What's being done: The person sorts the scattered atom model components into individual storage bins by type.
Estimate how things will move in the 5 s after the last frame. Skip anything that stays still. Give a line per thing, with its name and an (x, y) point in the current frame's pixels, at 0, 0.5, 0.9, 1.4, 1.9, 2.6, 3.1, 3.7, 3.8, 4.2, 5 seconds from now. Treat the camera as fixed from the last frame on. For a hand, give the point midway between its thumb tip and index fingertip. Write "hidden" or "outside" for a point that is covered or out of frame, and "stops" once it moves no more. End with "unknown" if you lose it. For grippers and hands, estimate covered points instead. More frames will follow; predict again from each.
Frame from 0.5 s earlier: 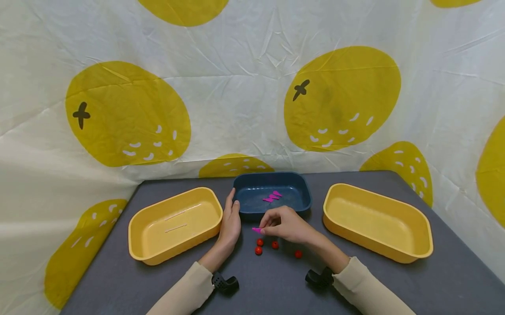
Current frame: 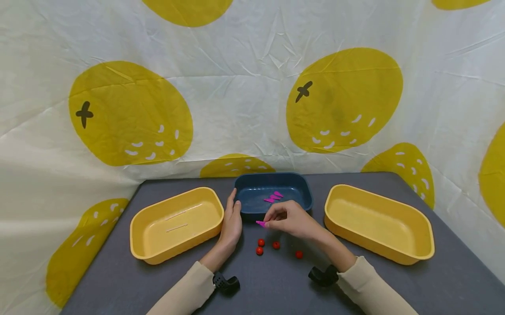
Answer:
magenta bond peg: (261, 223) (264, 208) (265, 192) (264, 181) (267, 181) (265, 185) (266, 188) (272, 204) stops
right hand: (269, 226) (272, 210) (274, 194) (271, 183) (273, 181) (273, 185) (274, 187) (283, 202) stops

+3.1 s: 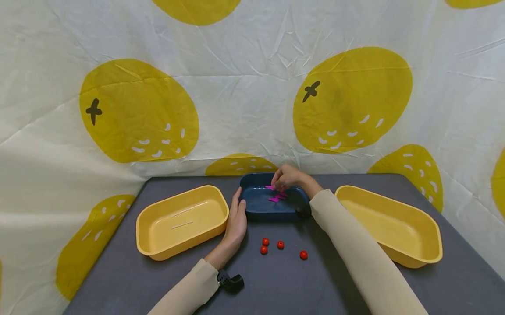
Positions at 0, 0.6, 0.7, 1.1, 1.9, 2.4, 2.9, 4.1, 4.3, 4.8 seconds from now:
magenta bond peg: (271, 187) (277, 204) (278, 205) stops
right hand: (280, 186) (288, 202) (288, 203) (291, 207) (291, 204) (289, 196) (299, 204) (368, 208) (398, 199) (445, 199)

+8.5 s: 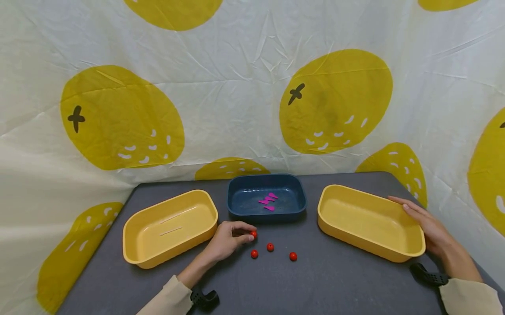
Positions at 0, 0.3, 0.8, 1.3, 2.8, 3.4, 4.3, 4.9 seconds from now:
red atom ball: (253, 234) (254, 233) (256, 234) (265, 232) (322, 202) (342, 198) (369, 202) (371, 207)
left hand: (259, 235) (261, 235) (263, 234) (271, 233) (329, 203) (350, 199) (378, 203) (380, 208)

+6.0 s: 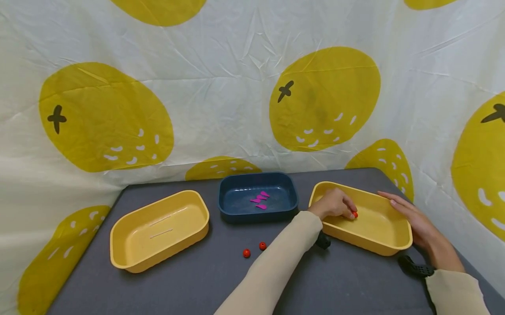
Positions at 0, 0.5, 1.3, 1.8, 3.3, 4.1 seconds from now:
red atom ball: (355, 214) (354, 216) (349, 205) stops
left hand: (362, 216) (361, 218) (363, 203) (375, 197) (266, 224) (251, 243)

